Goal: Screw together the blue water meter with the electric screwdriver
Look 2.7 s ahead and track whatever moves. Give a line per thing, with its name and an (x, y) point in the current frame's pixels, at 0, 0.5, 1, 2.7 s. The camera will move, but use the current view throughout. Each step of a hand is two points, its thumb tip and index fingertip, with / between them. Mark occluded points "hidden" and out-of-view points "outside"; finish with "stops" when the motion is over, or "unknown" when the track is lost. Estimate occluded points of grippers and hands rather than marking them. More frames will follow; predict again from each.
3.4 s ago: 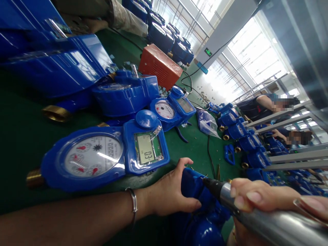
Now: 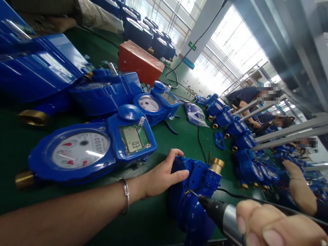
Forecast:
electric screwdriver: hidden hidden (216, 210) (268, 177)
blue water meter: (194, 200) (192, 193) (192, 192) (194, 196)

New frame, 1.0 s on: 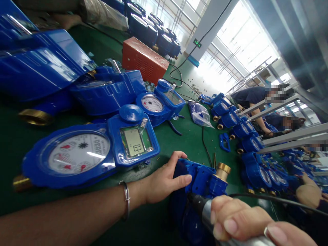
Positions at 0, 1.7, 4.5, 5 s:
electric screwdriver: (225, 224) (279, 186) (217, 161) (217, 161)
blue water meter: (197, 198) (199, 203) (194, 183) (204, 197)
blue display cover with clear window: hidden hidden (195, 162) (206, 171)
left hand: (190, 177)/(187, 160) (190, 173)/(185, 159) (195, 181)/(182, 150) (191, 175)/(188, 150)
right hand: outside/(277, 238) (298, 182)/(270, 168) unknown

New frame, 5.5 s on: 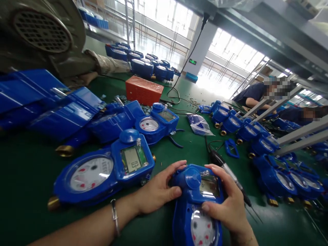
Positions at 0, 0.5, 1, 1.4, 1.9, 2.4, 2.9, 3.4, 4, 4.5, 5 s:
blue water meter: (198, 207) (199, 201) (188, 202) (186, 200) (196, 200) (194, 197) (196, 196) (196, 195) (199, 199) (197, 205) (196, 199)
blue display cover with clear window: (200, 184) (202, 180) (190, 181) (189, 179) (197, 181) (195, 180) (197, 180) (197, 176) (202, 173) (197, 171) (195, 169)
left hand: (182, 189)/(187, 162) (185, 194)/(189, 166) (185, 204)/(190, 168) (184, 203)/(190, 167) (191, 224)/(189, 162) (189, 212)/(187, 164) (190, 209)/(186, 164) (193, 199)/(185, 160) (203, 203)/(219, 166) (200, 190)/(216, 167) (200, 193)/(212, 164)
right hand: (204, 204)/(212, 172) (214, 205)/(213, 167) (189, 206)/(188, 167) (190, 205)/(186, 165) (205, 206)/(210, 168) (201, 205)/(208, 175) (201, 204)/(210, 177) (207, 224)/(210, 159) (208, 219)/(202, 160) (205, 197)/(197, 163) (201, 198)/(195, 164)

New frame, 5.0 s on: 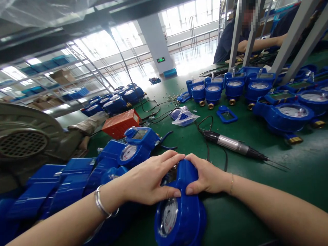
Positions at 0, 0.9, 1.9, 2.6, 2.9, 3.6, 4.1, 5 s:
left hand: (180, 196)/(186, 159) (177, 199)/(193, 169) (175, 194)/(191, 171) (174, 194)/(190, 171) stops

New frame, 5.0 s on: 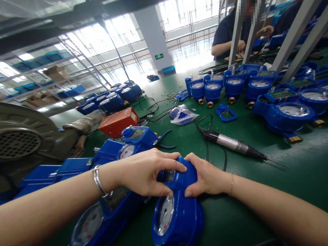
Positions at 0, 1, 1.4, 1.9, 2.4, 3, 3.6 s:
blue water meter: (177, 202) (178, 202) (177, 202) (178, 203) (179, 204) (193, 208) (193, 211)
blue display cover with clear window: (170, 175) (173, 172) (171, 172) (171, 172) (158, 162) (120, 179) (156, 173)
left hand: (171, 196)/(187, 173) (172, 195)/(184, 162) (170, 195)/(183, 162) (171, 196)/(183, 161) (157, 179)/(172, 146) (55, 210)/(119, 136) (122, 192)/(136, 147)
right hand: (184, 202)/(184, 168) (183, 201)/(184, 166) (183, 201)/(184, 167) (183, 202)/(185, 167) (186, 203)/(186, 168) (218, 213)/(197, 175) (221, 189)/(192, 152)

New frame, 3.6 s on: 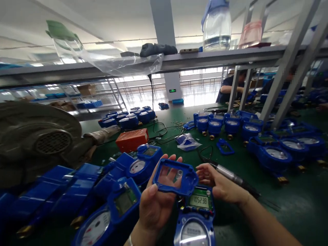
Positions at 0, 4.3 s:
left hand: (156, 183)/(163, 157) (176, 190)/(186, 185)

